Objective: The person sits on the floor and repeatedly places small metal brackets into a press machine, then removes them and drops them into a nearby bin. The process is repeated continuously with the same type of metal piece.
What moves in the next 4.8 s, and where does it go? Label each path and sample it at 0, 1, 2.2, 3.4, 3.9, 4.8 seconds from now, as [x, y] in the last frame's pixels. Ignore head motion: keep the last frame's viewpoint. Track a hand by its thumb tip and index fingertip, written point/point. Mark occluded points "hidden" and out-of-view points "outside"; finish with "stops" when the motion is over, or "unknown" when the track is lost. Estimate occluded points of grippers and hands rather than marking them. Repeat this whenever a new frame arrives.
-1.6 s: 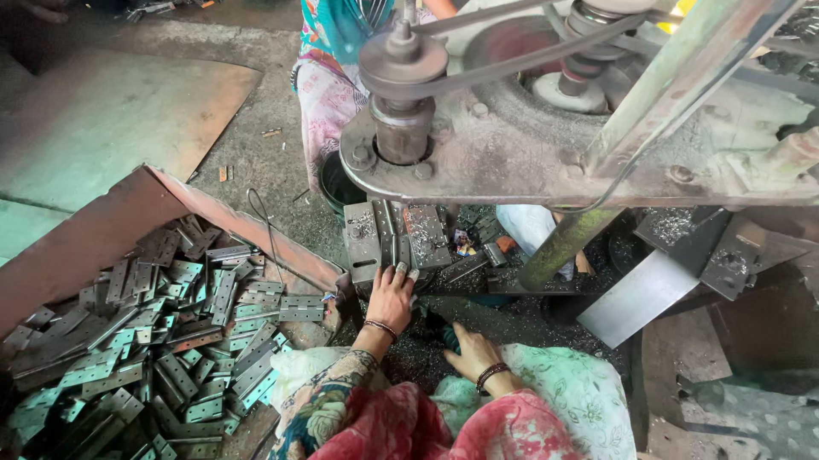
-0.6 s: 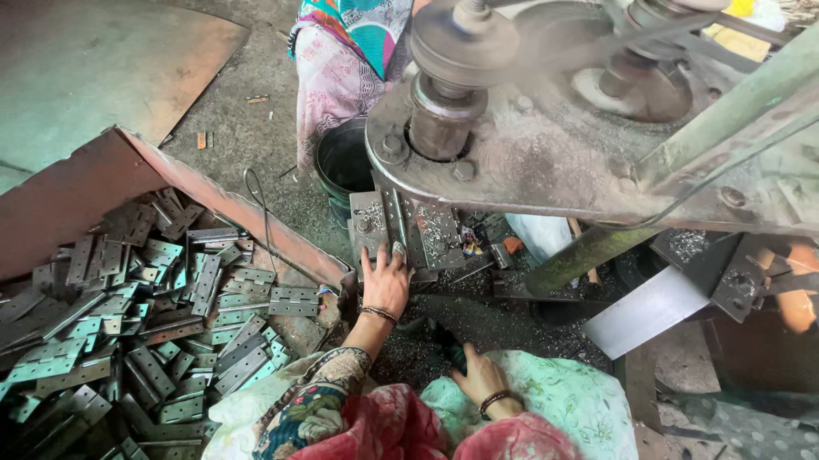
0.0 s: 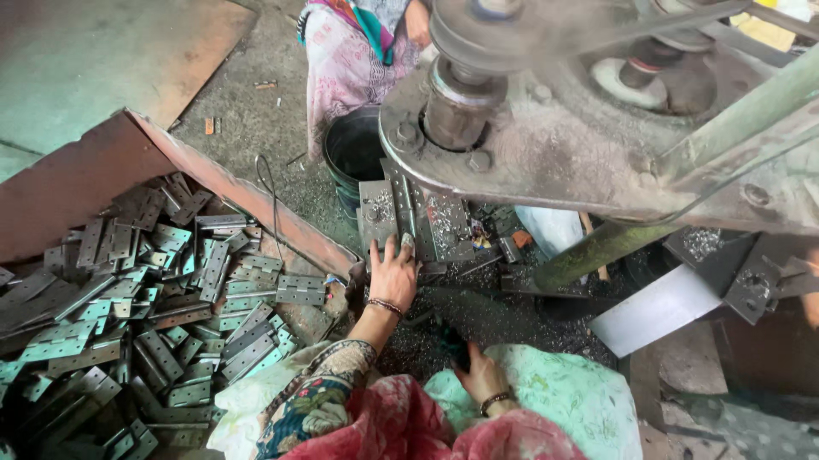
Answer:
steel hinge with holes: [409, 211] [412, 224] [417, 252] [433, 272] [418, 270] [415, 240]
left hand: [417, 271]/[410, 266] [407, 254]/[403, 248] [423, 291]/[413, 275] [392, 265]/[397, 238] [423, 297]/[423, 264] [426, 276]/[414, 262]
right hand: [454, 366]/[468, 348] [455, 384]/[471, 359] [464, 366]/[478, 338] [455, 285]/[462, 276] [452, 328]/[457, 305] [462, 378]/[473, 350]

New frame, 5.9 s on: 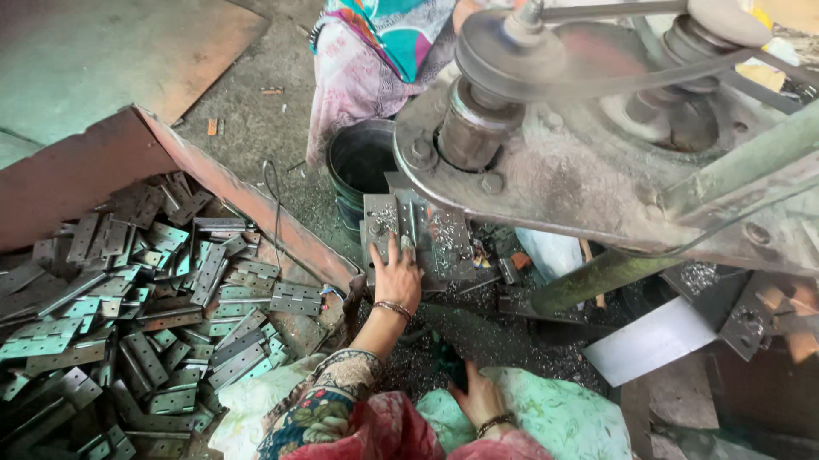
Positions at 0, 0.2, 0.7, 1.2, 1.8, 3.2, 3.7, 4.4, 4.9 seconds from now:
press lever with teal-wrapped handle: [452, 364] [459, 359] [465, 354] [466, 341] [466, 340] [453, 347] [452, 356] [460, 357] [455, 361]
steel hinge with holes: hidden hidden hidden hidden [254, 364] [409, 243] [414, 221] [411, 215] [413, 224]
left hand: [420, 271]/[410, 261] [419, 262]/[410, 251] [426, 252]/[411, 232] [255, 340]/[250, 325] [273, 384]/[265, 351] [409, 280]/[419, 260] [417, 271]/[416, 244] [408, 257]/[406, 247] [417, 266]/[409, 254]
right hand: [451, 378]/[466, 352] [459, 378]/[471, 352] [466, 372]/[479, 344] [465, 355]/[476, 324] [464, 355]/[476, 324] [451, 363]/[464, 341] [450, 375]/[464, 356] [461, 372]/[473, 343] [457, 380]/[468, 345]

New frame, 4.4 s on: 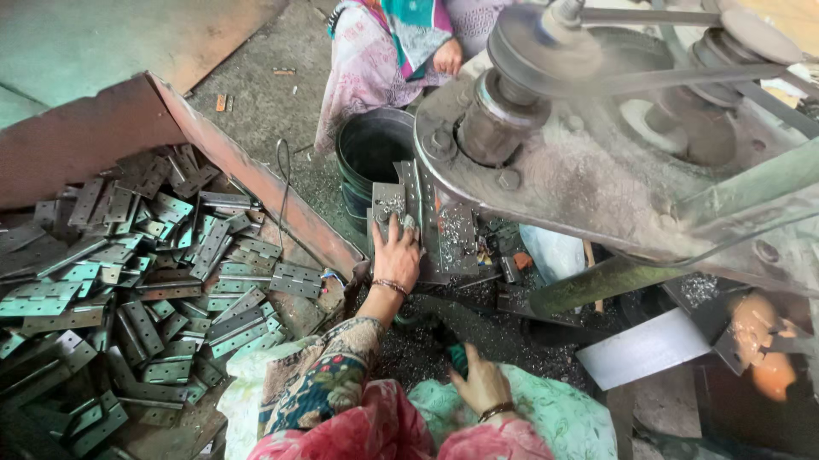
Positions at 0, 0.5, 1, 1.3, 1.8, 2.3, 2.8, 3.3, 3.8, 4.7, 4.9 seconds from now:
steel hinge with holes: [420, 211] [422, 219] [421, 210] [416, 232] [417, 262] [456, 270] [419, 262] [422, 243] [423, 231] [420, 218] [422, 211]
left hand: [414, 253]/[412, 242] [423, 262]/[414, 250] [423, 247]/[416, 229] [419, 272]/[411, 258] [409, 298]/[411, 279] [415, 270]/[422, 250] [410, 287]/[415, 255] [427, 269]/[416, 259] [421, 260]/[418, 248] [423, 257]/[413, 245] [423, 252]/[414, 241]
right hand: [456, 372]/[470, 344] [452, 380]/[465, 345] [445, 378]/[463, 354] [450, 364]/[465, 338] [447, 370]/[464, 343] [466, 284]/[473, 270] [427, 313]/[433, 278] [454, 376]/[469, 342] [455, 372]/[469, 343] [450, 372]/[467, 340] [456, 367]/[470, 338]

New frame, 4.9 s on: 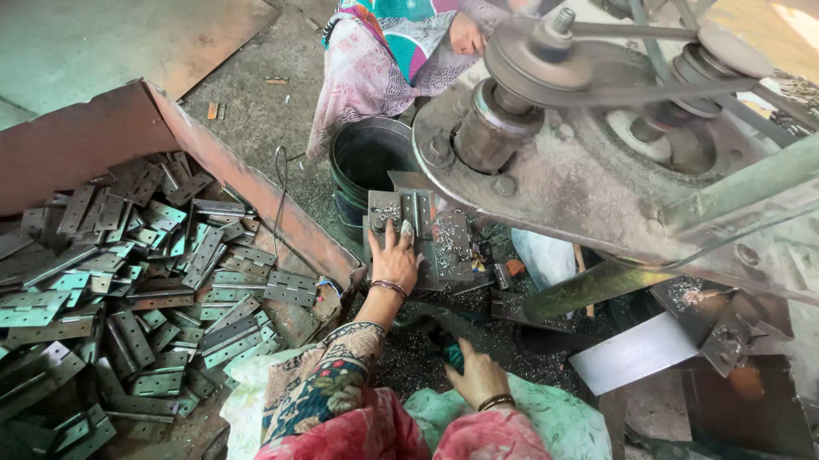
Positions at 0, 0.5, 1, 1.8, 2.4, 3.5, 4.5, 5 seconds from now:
press lever with teal-wrapped handle: [452, 354] [452, 347] [452, 335] [453, 334] [453, 343] [446, 349] [438, 371] [444, 358]
steel hinge with holes: hidden hidden hidden [221, 339] [217, 305] [412, 248] [412, 235] [410, 226]
left hand: [417, 255]/[408, 244] [417, 255]/[411, 236] [263, 334]/[253, 314] [247, 345]/[230, 327] [225, 313]/[222, 286] [424, 281]/[410, 261] [414, 266]/[408, 251] [404, 254]/[405, 238]
right hand: [450, 369]/[463, 340] [453, 368]/[466, 337] [453, 351]/[464, 318] [454, 352]/[465, 318] [453, 357]/[464, 324] [441, 366]/[456, 332] [439, 387]/[452, 360] [442, 375]/[456, 348]

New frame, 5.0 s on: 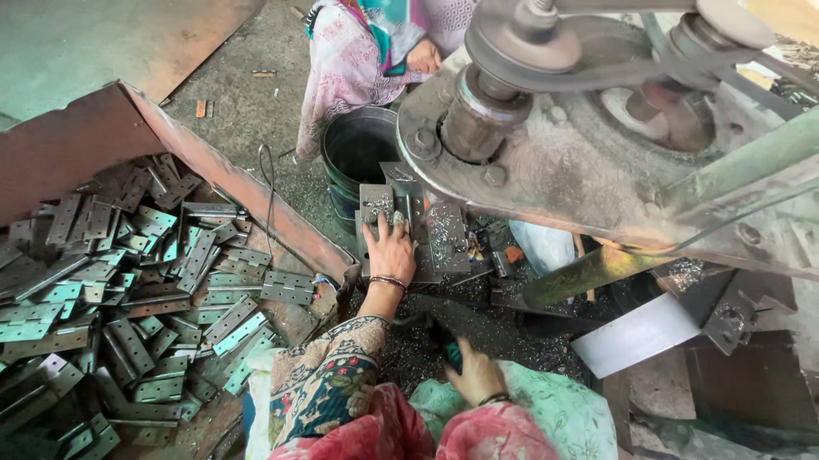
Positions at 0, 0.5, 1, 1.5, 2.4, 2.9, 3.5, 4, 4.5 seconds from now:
steel hinge with holes: [409, 218] [410, 209] [409, 207] [412, 268] [419, 257] [414, 242] [408, 224] [412, 217] [411, 205]
left hand: [405, 247]/[405, 232] [411, 251]/[405, 235] [406, 248]/[403, 234] [400, 298]/[403, 275] [394, 259]/[390, 228] [422, 270]/[408, 259] [406, 255]/[406, 236] [404, 244]/[403, 229] [415, 248]/[406, 239]
right hand: [450, 367]/[463, 339] [455, 363]/[467, 335] [450, 378]/[462, 347] [448, 365]/[463, 334] [438, 282]/[442, 267] [450, 359]/[463, 324] [450, 371]/[460, 335] [451, 373]/[463, 343] [455, 367]/[467, 336]

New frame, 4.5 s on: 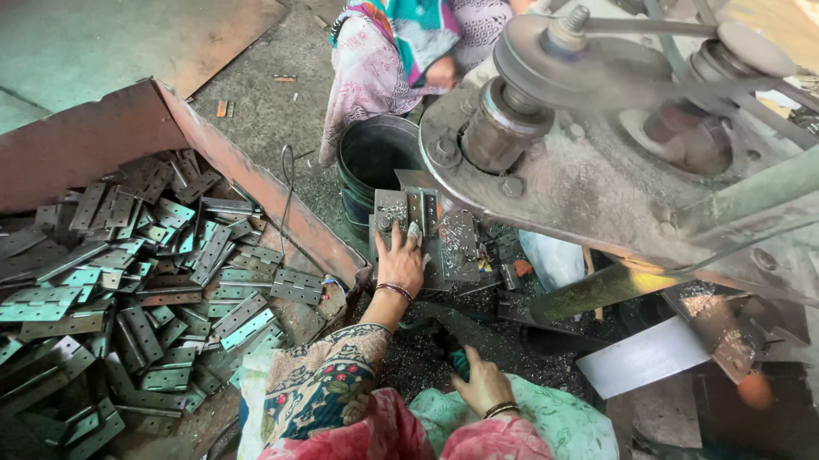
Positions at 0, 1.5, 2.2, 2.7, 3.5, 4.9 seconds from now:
press lever with teal-wrapped handle: [457, 359] [458, 339] [451, 345] [450, 349] [449, 367] [439, 364]
steel hinge with holes: hidden [268, 335] [280, 277] [422, 261] [420, 236] [415, 214]
left hand: [423, 258]/[415, 248] [280, 356]/[269, 333] [285, 287]/[265, 261] [422, 294]/[422, 271] [419, 274]/[414, 262] [416, 253]/[411, 235]
right hand: [456, 379]/[470, 349] [458, 355]/[471, 323] [450, 362]/[462, 330] [446, 366]/[460, 332] [450, 385]/[465, 351] [438, 386]/[456, 360]

